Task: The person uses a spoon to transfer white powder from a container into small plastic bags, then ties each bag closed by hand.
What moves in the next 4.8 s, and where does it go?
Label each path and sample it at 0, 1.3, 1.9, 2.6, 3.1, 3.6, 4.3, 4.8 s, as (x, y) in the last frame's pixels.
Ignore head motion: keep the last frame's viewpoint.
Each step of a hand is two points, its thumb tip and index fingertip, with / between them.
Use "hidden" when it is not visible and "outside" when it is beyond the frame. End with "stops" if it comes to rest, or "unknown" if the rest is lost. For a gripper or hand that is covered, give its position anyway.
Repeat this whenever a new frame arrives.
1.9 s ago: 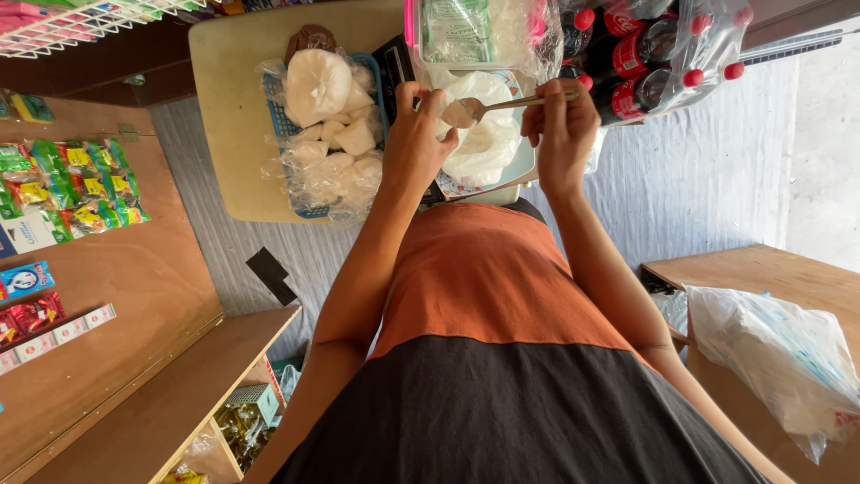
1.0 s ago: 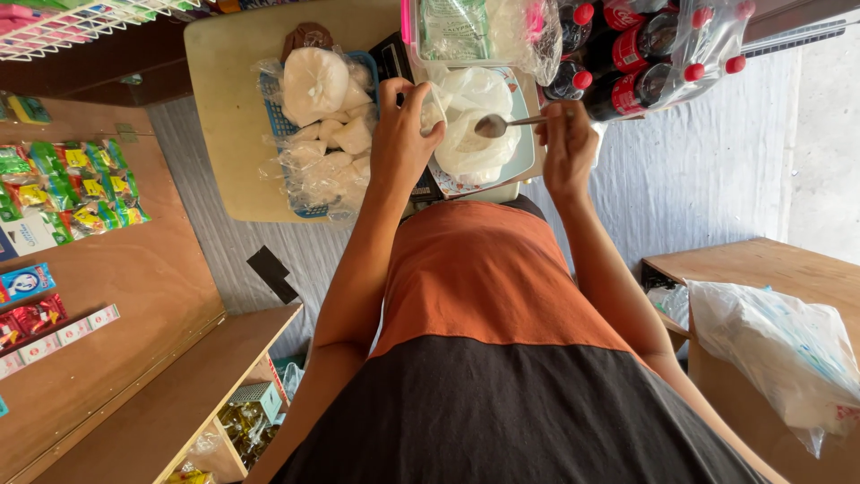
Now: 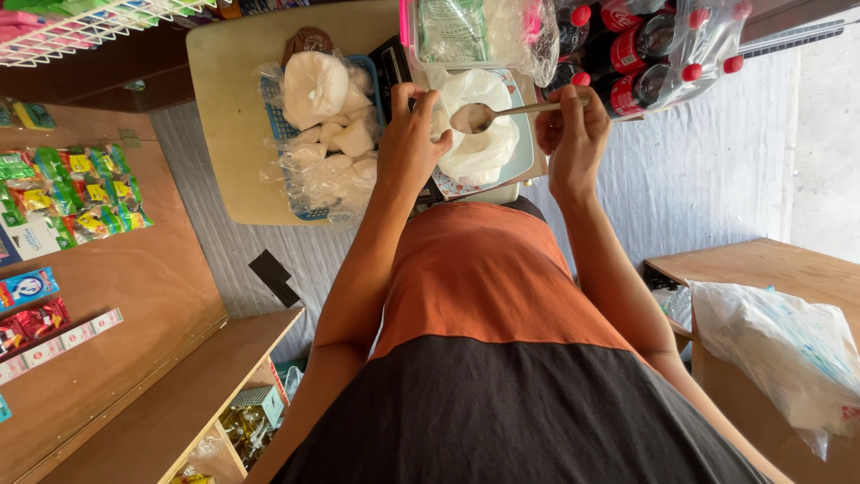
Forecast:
metal spoon: (512, 110) (499, 130) (516, 114) (526, 118) (498, 132) (521, 120) (489, 123) (505, 129)
left hand: (448, 131)/(433, 91) (441, 129)/(425, 91) (446, 131)/(431, 93) (443, 131)/(426, 95) (445, 133)/(428, 95) (445, 136)/(430, 97) (447, 135)/(430, 99) (435, 122)/(416, 82)
right hand: (572, 89)/(555, 103) (520, 113)/(514, 121) (574, 88)/(559, 103) (558, 108)/(549, 113) (521, 115)/(513, 124) (576, 98)/(561, 111) (513, 131)/(511, 128) (514, 124)/(531, 100)

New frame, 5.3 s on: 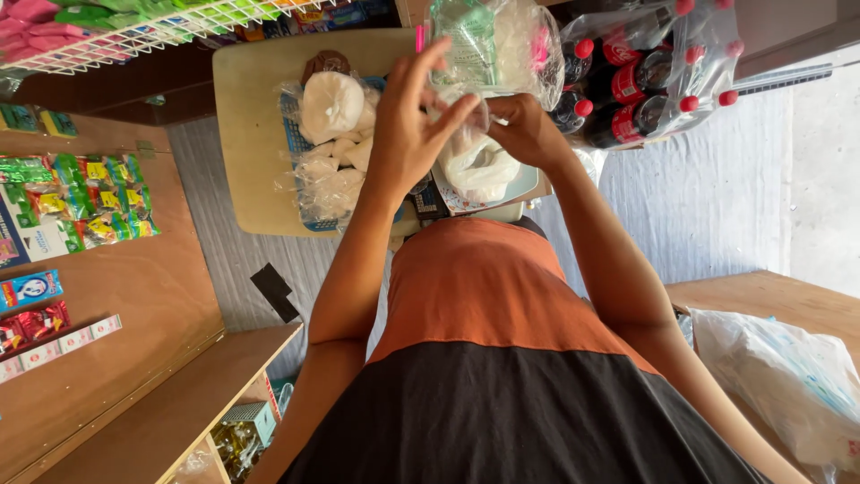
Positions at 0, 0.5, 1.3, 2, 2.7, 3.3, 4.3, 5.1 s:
small plastic bag of white powder: (464, 118) (475, 98) (477, 121) (466, 126) (354, 189) (354, 190) (346, 174) (346, 174)
left hand: (475, 107)/(459, 59) (476, 113)/(467, 72) (481, 143)/(473, 91) (479, 132)/(495, 125) (370, 171)/(371, 160) (374, 188)/(376, 165) (476, 30)/(483, 11) (492, 43)/(494, 27)
right hand: (471, 125)/(467, 112) (506, 75)/(494, 72) (494, 94)/(512, 84) (469, 126)/(481, 88) (455, 138)/(453, 125) (495, 135)/(496, 125) (519, 122)/(518, 114) (524, 119)/(524, 109)

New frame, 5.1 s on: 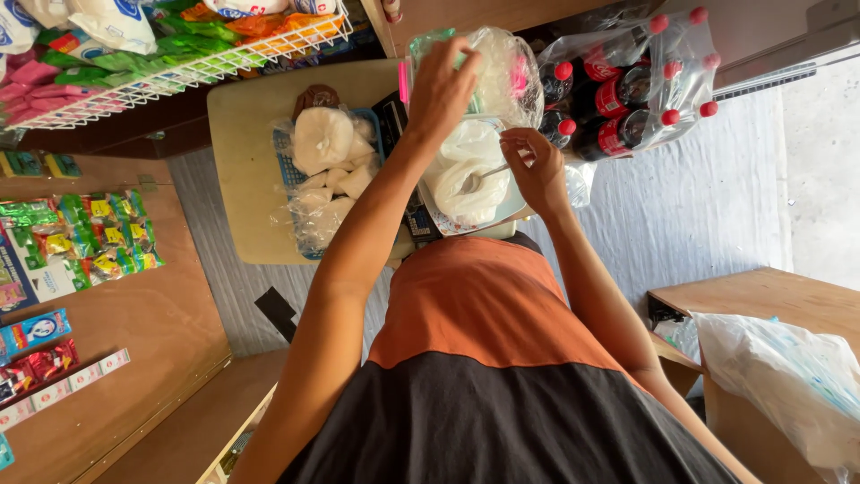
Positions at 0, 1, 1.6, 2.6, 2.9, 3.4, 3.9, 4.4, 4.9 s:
empty clear plastic bag: hidden hidden hidden (458, 80) (462, 89) (494, 96) (506, 107) (497, 128) (463, 132)
green-printed pack of plastic bags: (454, 70) (454, 79) (451, 78) (444, 76) (448, 81) (440, 74) stops
left hand: (472, 74)/(472, 60) (439, 73)/(436, 72) (432, 72)/(421, 64) (421, 87)/(431, 57) (429, 96)/(435, 89) (451, 101)/(428, 74) (451, 96)/(434, 66) (484, 146)/(462, 113) (409, 117)/(414, 105)
right hand: (507, 145)/(506, 135) (504, 147)/(504, 138) (503, 139)/(502, 130) (471, 80)/(471, 82) (484, 76)/(479, 81) (524, 68)/(522, 71) (517, 82)/(516, 86) (500, 103)/(508, 99) (510, 143)/(505, 134)

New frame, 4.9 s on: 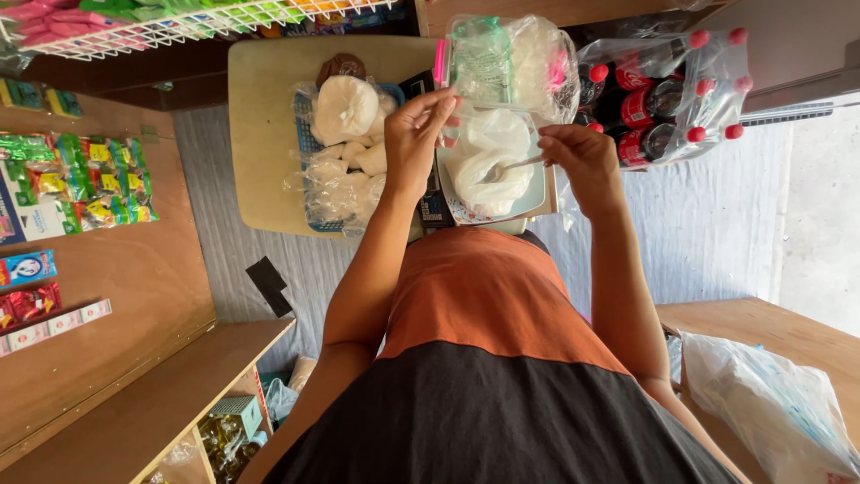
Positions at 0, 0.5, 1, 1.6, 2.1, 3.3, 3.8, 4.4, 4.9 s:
empty clear plastic bag: (500, 126) (507, 128) (503, 129) (501, 125) (498, 144) (499, 156) stops
left hand: (450, 103)/(456, 91) (440, 98)/(455, 94) (434, 96)/(444, 93) (447, 102)/(456, 104) (493, 130)/(504, 125) (491, 131)/(494, 143) (478, 125)/(467, 110) (500, 144)/(495, 145) (476, 129)/(471, 123)
right hand: (545, 143)/(540, 134) (576, 125)/(562, 127) (565, 133)/(558, 128) (544, 147)/(549, 125) (509, 132)/(506, 118) (524, 122)/(517, 143) (509, 137)/(518, 134) (506, 148)/(508, 138) (512, 138)/(509, 139)

